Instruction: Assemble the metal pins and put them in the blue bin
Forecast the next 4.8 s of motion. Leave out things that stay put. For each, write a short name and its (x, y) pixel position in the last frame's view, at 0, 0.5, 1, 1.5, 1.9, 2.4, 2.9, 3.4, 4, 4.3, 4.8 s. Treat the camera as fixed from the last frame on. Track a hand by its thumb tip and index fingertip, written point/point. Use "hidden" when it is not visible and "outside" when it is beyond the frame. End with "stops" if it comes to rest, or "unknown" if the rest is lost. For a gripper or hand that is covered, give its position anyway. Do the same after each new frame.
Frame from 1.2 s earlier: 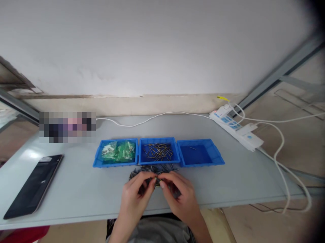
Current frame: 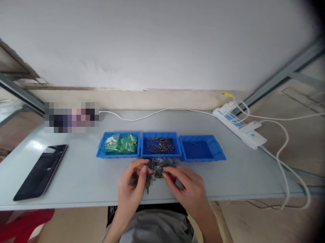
brass-coloured metal pin: hidden hidden (157, 170) (157, 171) (157, 171) (163, 140) hidden hidden hidden hidden hidden
dark metal pin: hidden hidden hidden hidden hidden hidden (157, 175) (157, 170) (156, 169) stops
left hand: (145, 166)/(147, 162) (146, 166)/(150, 166) (154, 171)/(158, 170) (153, 170)/(157, 173) (153, 171)/(157, 174) (147, 166)/(150, 164) (146, 166)/(149, 164) (153, 172)/(158, 171) (153, 170)/(156, 172) (152, 169)/(155, 169) (152, 169)/(155, 169)
right hand: (167, 171)/(163, 169) (166, 178)/(164, 182) (161, 171)/(158, 172) (161, 174)/(158, 170) (160, 172)/(158, 172) (167, 147)/(166, 140) (161, 174)/(159, 177) (160, 170)/(158, 169) (162, 170)/(156, 168) stops

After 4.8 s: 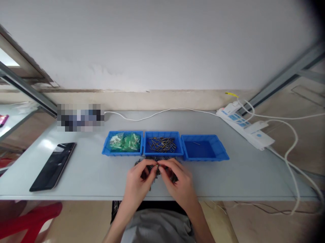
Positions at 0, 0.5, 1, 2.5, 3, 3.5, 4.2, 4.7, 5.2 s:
brass-coloured metal pin: hidden hidden hidden hidden hidden (159, 167) (158, 166) (162, 157) hidden
left hand: (154, 167)/(157, 167) (154, 167)/(157, 167) (155, 168)/(157, 168) (146, 162)/(149, 161) (147, 162)/(150, 161) (157, 169)/(161, 169) (154, 167)/(159, 168) (151, 164)/(155, 159) (148, 163)/(152, 163)
right hand: (162, 168)/(158, 165) (162, 168)/(158, 165) (161, 168)/(157, 165) (161, 175)/(158, 173) (161, 172)/(159, 176) (162, 168)/(159, 169) (163, 169)/(159, 166) (164, 157)/(161, 156) (164, 176)/(163, 178)

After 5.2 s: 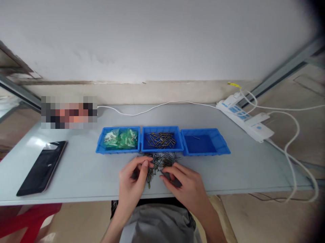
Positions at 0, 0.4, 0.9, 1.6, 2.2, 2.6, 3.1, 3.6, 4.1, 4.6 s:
silver metal pin: hidden (162, 168) (161, 169) (191, 146) hidden hidden hidden hidden hidden hidden
silver metal pin: hidden hidden hidden hidden hidden (170, 167) (158, 167) (160, 169) (198, 140) (198, 136)
left hand: (146, 161)/(151, 161) (149, 162)/(154, 162) (156, 168)/(161, 169) (152, 164)/(156, 164) (150, 163)/(154, 165) (156, 166)/(159, 166) (155, 167)/(159, 167) (155, 169)/(160, 169) (152, 166)/(156, 162) (152, 165)/(156, 163)
right hand: (163, 174)/(162, 175) (165, 170)/(164, 171) (162, 172)/(161, 168) (198, 146)/(200, 144) (182, 168)/(182, 167) (175, 169)/(174, 170) (164, 168)/(159, 169) (162, 170)/(160, 171) (202, 147)/(202, 143) (182, 163)/(179, 164)

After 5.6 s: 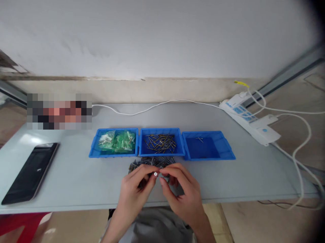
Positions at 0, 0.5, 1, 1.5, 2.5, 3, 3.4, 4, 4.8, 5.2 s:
silver metal pin: hidden hidden hidden (174, 165) (158, 172) (157, 174) (158, 174) (206, 144) hidden hidden
right hand: (164, 179)/(160, 175) (163, 177)/(160, 179) (190, 159)/(190, 159) (176, 167)/(175, 168) (162, 175)/(158, 173) (162, 174)/(159, 172) (160, 175)/(158, 174) (209, 150)/(210, 145) (177, 170)/(174, 166) (179, 168)/(176, 163)

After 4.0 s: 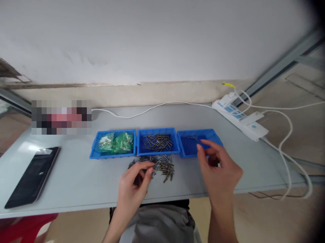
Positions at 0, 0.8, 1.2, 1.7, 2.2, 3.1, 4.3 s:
silver metal pin: hidden hidden hidden (168, 160) (155, 170) (153, 169) hidden
right hand: (201, 146)/(202, 142) (174, 167)/(171, 164) (175, 165)/(173, 161) (169, 159)/(171, 164) (158, 169)/(154, 171) (156, 170)/(154, 170) (169, 161)/(170, 164)

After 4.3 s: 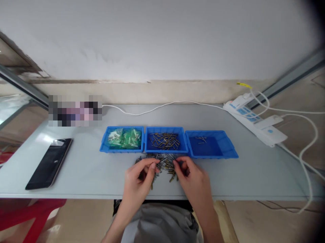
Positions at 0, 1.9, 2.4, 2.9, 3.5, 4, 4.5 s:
silver metal pin: hidden (156, 166) (158, 169) (160, 170) (163, 168) (212, 141) (212, 141)

